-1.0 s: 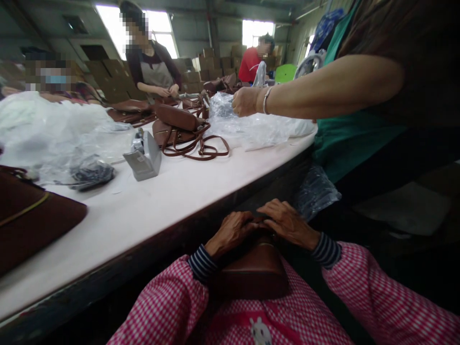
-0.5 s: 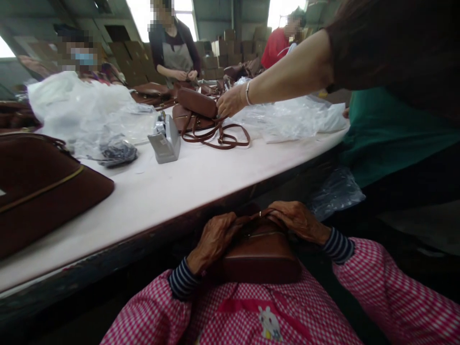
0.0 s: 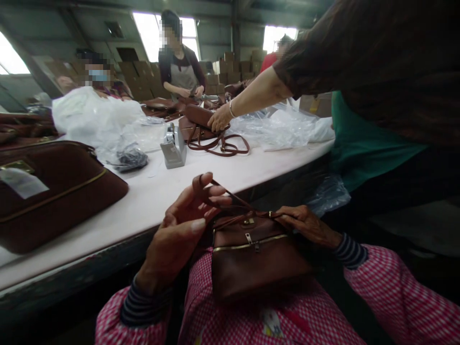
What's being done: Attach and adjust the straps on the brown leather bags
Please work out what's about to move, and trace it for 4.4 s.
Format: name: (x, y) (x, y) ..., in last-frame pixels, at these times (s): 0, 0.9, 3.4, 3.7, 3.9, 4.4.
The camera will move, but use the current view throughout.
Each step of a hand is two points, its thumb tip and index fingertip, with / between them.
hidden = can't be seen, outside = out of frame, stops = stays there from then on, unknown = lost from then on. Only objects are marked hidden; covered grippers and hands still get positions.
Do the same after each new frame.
small brown leather bag with strap: (257, 257) (239, 282) (274, 234) (232, 269) (226, 292) (226, 278)
left hand: (209, 219)/(208, 178) (209, 215)/(203, 193) unknown
right hand: (279, 215)/(271, 220) (273, 223)/(266, 227) (270, 207)/(264, 222) (254, 217)/(256, 232) (248, 217)/(254, 231) (254, 215)/(261, 229)

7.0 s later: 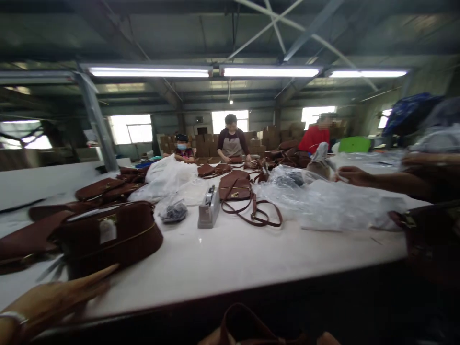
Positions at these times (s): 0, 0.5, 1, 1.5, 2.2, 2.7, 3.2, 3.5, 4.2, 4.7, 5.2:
small brown leather bag with strap: (270, 341) (278, 344) outside outside outside outside outside outside outside outside outside

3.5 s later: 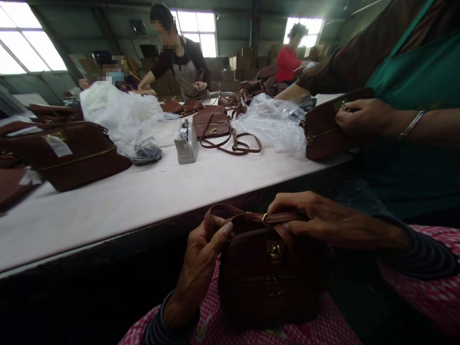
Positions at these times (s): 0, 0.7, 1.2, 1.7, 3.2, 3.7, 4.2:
small brown leather bag with strap: (270, 278) (272, 273) (269, 271) (272, 278) (238, 252) (243, 249) (226, 244)
left hand: (232, 223)/(228, 236) (247, 244)/(235, 223) (227, 236)/(234, 241) (211, 217)/(236, 223) (237, 221)/(233, 221) (219, 205)/(216, 212) (207, 205)/(206, 215)
right hand: (282, 228)/(270, 224) (286, 211)/(292, 217) (277, 218)/(286, 224) (271, 221)/(282, 229) (301, 194)/(297, 195) (291, 90)/(290, 105) (242, 168)/(232, 156)

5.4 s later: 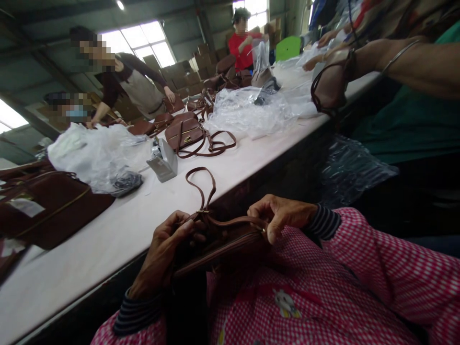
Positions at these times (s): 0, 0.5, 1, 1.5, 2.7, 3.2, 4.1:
small brown leather bag with strap: (219, 249) (222, 246) (224, 243) (224, 238) (216, 242) (215, 246) (229, 243)
left hand: (196, 221)/(192, 224) (201, 229)/(198, 232) (192, 214)/(190, 218) (187, 214)/(181, 216) (189, 216)/(193, 208) (195, 201)/(195, 203) (144, 206)/(156, 205)
right hand: (270, 247)/(264, 229) (259, 234)/(267, 216) (266, 226)/(253, 211) (258, 205)/(254, 202) (238, 194)/(230, 194) (213, 200)/(221, 206) (268, 180)/(269, 175)

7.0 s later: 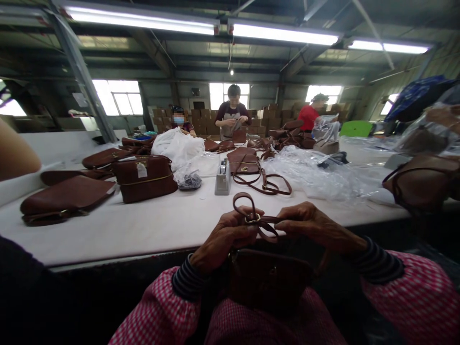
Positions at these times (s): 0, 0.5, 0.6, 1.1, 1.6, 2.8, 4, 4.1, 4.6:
small brown leather bag with strap: (270, 283) (273, 282) (276, 284) (277, 277) (272, 280) (276, 278) (264, 275) (264, 277) (261, 273)
left hand: (260, 228)/(265, 215) (261, 233)/(265, 220) (270, 237)/(273, 221) (268, 231)/(267, 216) (256, 231)/(251, 230) (209, 262)/(205, 256) (197, 268)/(202, 269) (204, 262)/(208, 258) (271, 209)/(274, 218)
right hand: (274, 227)/(278, 237) (328, 241)/(337, 251) (328, 252)/(319, 250) (282, 225)/(280, 223) (276, 216)/(270, 212) (320, 234)/(317, 226) (296, 245)/(291, 239) (296, 243)/(292, 236) (278, 215)/(275, 211)

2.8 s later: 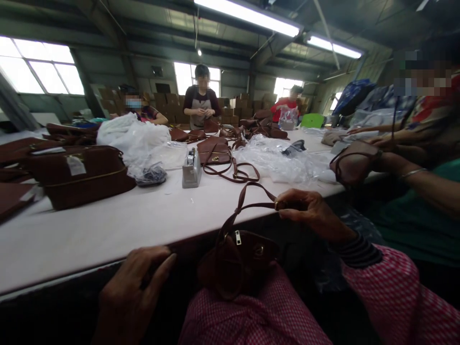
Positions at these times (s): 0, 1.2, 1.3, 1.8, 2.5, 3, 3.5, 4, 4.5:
small brown leather bag with strap: (241, 263) (231, 262) (231, 263) (225, 262) (228, 263) (231, 265) (240, 259) (251, 288) (256, 282)
left hand: (170, 262)/(168, 257) (160, 271)/(167, 270) (167, 262)/(173, 257) (235, 198)/(239, 206) (226, 220)/(228, 222) (220, 241)/(228, 245) (217, 240)/(217, 260) (226, 231)/(214, 252) unknown
right hand: (279, 214)/(277, 208) (258, 228)/(254, 223) (258, 226)/(255, 220) (241, 203)/(240, 199) (236, 174)/(239, 175) (238, 168)/(242, 169) (241, 179)/(240, 175) (333, 68)/(345, 82) (332, 18)/(332, 34)

